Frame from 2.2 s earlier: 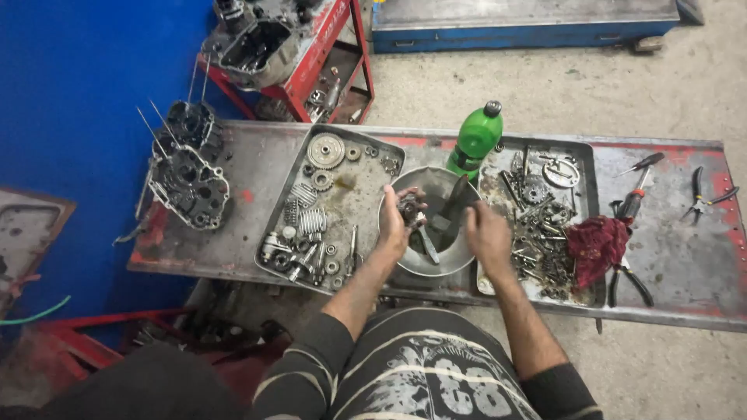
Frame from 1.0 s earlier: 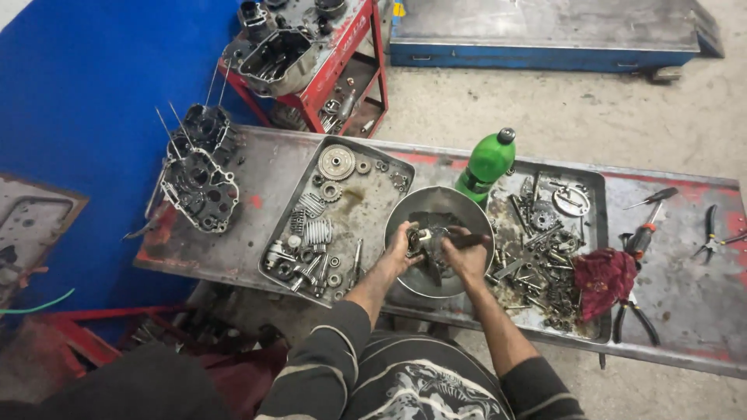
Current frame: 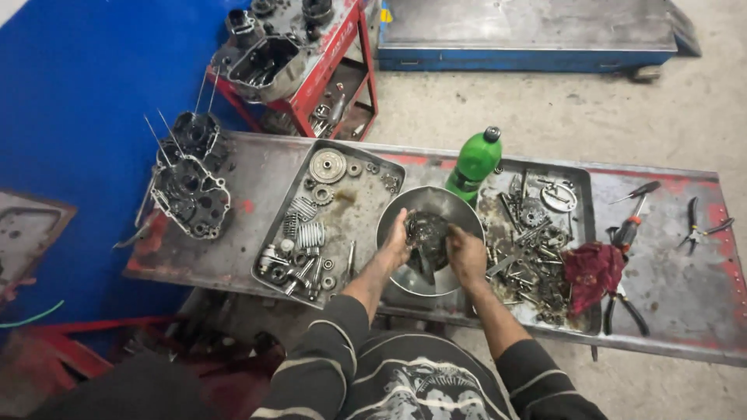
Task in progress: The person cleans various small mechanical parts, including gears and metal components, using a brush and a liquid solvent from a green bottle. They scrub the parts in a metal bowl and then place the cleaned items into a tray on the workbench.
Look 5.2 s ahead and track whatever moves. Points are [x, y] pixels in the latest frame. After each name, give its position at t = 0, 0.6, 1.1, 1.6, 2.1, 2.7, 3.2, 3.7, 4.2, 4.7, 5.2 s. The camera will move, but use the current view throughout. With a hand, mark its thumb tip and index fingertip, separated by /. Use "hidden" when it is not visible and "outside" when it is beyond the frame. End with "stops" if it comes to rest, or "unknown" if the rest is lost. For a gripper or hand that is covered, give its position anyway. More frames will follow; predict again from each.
brush with dark red handle: [455, 237] [437, 241] [455, 240] [456, 244] [454, 246] [438, 232] [458, 240] [446, 236] [443, 234] [446, 241] [455, 262]
left hand: [408, 206]/[420, 211] [402, 206]/[415, 210] [399, 215]/[412, 215] [409, 211]/[419, 207] [410, 219]/[419, 226] [412, 240]/[414, 219] [395, 215]/[403, 210] [419, 210]/[424, 205] [415, 209]/[426, 203] [412, 212]/[423, 206] [397, 218]/[411, 212]
right hand: [451, 237]/[451, 228] [415, 248]/[414, 234] [436, 232]/[444, 227] [429, 240]/[437, 236] [449, 251]/[446, 241] [419, 239]/[424, 224] [436, 236]/[443, 228] [418, 227]/[428, 218] [416, 224]/[430, 221] [417, 227]/[427, 222] [449, 264]/[446, 252]

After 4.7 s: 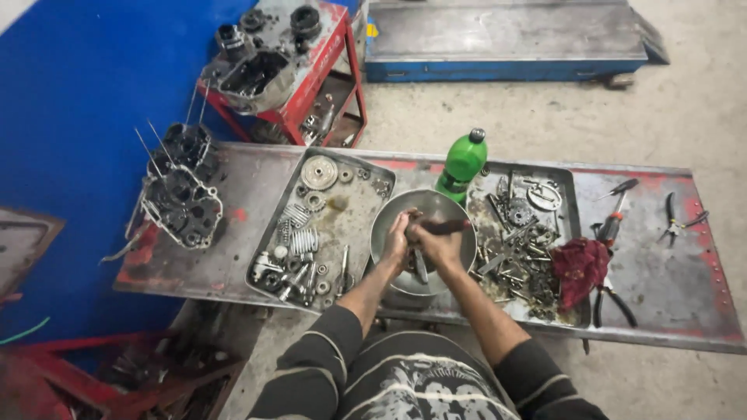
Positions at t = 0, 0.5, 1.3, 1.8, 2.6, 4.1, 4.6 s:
small metal bearing plate: [412, 226] [400, 234] [405, 236] [395, 238] [398, 246] [408, 226] [412, 229]
brush with dark red handle: [440, 228] [448, 249] [435, 246] [468, 245] stops
left hand: [406, 213]/[417, 207] [391, 220]/[405, 214] [395, 217]/[405, 212] [384, 219]/[394, 220] [388, 227]/[396, 231] [394, 210]/[411, 207] [404, 211]/[419, 208]
right hand: [411, 226]/[421, 222] [444, 262]/[440, 251] [420, 253]/[421, 243] [453, 234]/[459, 247] [413, 262]/[418, 232] [428, 241]/[430, 242] [426, 236]/[428, 245]

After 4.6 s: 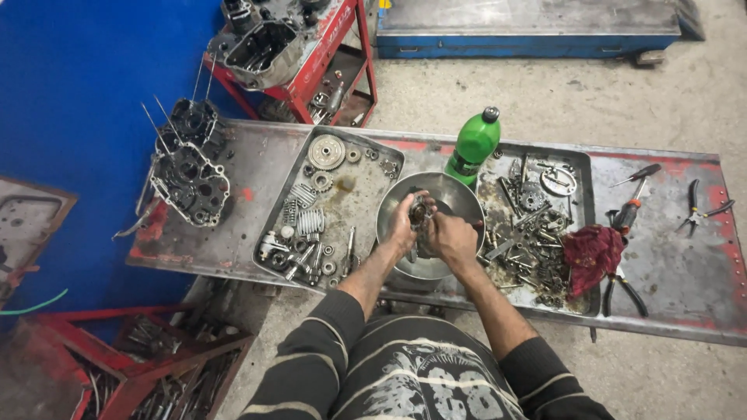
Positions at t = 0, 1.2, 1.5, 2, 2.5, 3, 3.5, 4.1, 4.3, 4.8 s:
left hand: [410, 193]/[425, 191] [417, 202]/[431, 203] [416, 199]/[431, 199] [395, 183]/[410, 179] [401, 182]/[417, 179] [406, 187]/[419, 188] [412, 191]/[424, 189] [403, 189]/[420, 197] stops
right hand: [432, 219]/[434, 229] [433, 226]/[436, 236] [414, 235]/[421, 239] [437, 213]/[435, 211] [431, 209]/[431, 210] [422, 215]/[428, 220] [426, 215]/[429, 220] [416, 225]/[421, 229] [413, 227]/[415, 232] [416, 222]/[422, 227]

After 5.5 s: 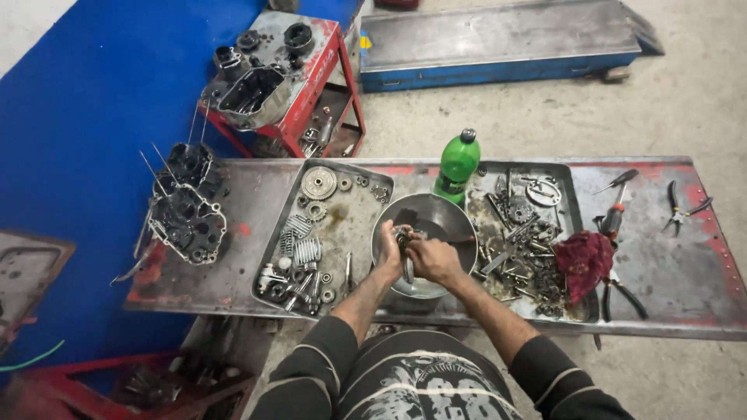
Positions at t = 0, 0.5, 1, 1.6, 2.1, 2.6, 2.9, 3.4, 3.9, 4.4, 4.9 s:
small metal bearing plate: [402, 236] [402, 233] [404, 229] [405, 230] [410, 231] [411, 235] [418, 234] [412, 235] stops
left hand: [391, 218]/[412, 225] [391, 217]/[411, 224] [383, 209]/[407, 212] [389, 207]/[402, 223] [397, 209]/[406, 231] [399, 211]/[409, 231] [403, 208]/[417, 225] [405, 218]/[418, 221] [396, 216]/[414, 225] stops
right hand: [407, 251]/[411, 254] [408, 252]/[412, 256] [426, 238]/[425, 245] [417, 243]/[420, 245] [412, 250]/[414, 255] [423, 252]/[420, 254] [421, 247]/[420, 250] [415, 250]/[418, 257] [410, 255]/[414, 263] [416, 249]/[419, 254] [410, 254]/[416, 260]

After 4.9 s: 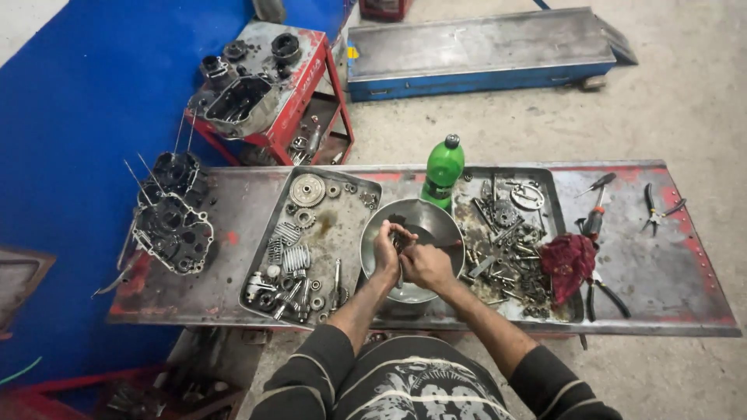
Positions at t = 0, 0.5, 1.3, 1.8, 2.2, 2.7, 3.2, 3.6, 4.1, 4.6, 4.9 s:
left hand: [388, 221]/[404, 231] [386, 217]/[403, 228] [391, 222]/[408, 234] [388, 219]/[406, 232] [385, 210]/[393, 202] [380, 211]/[396, 214] [396, 220]/[406, 212] [396, 215]/[412, 218] stops
right hand: [398, 257]/[405, 263] [401, 257]/[405, 264] [408, 254]/[412, 259] [407, 257]/[410, 260] [424, 229]/[419, 233] [421, 235]/[423, 242] [409, 248]/[414, 252] [414, 245]/[419, 254] [404, 254]/[404, 260] [405, 250]/[406, 253] [406, 249]/[411, 257]

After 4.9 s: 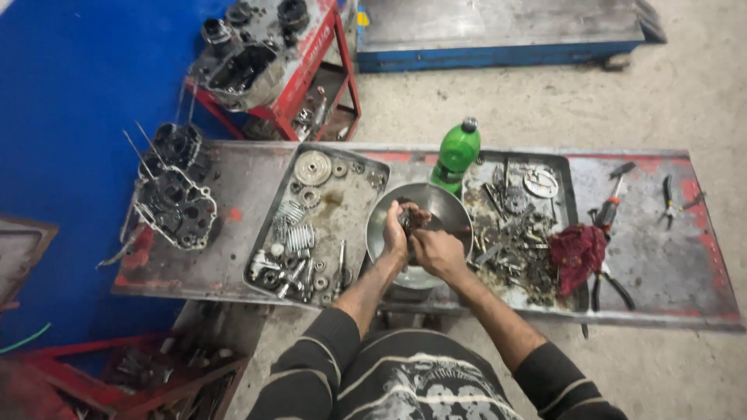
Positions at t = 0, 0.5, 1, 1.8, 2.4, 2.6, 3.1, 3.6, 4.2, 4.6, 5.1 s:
left hand: [395, 200]/[416, 205] [380, 202]/[410, 203] [386, 201]/[414, 204] [390, 203]/[419, 210] [383, 202]/[413, 212] [384, 204]/[414, 214] [382, 204]/[411, 213] [385, 202]/[417, 210] [384, 205]/[415, 214] [382, 206]/[412, 212] [378, 203]/[411, 210]

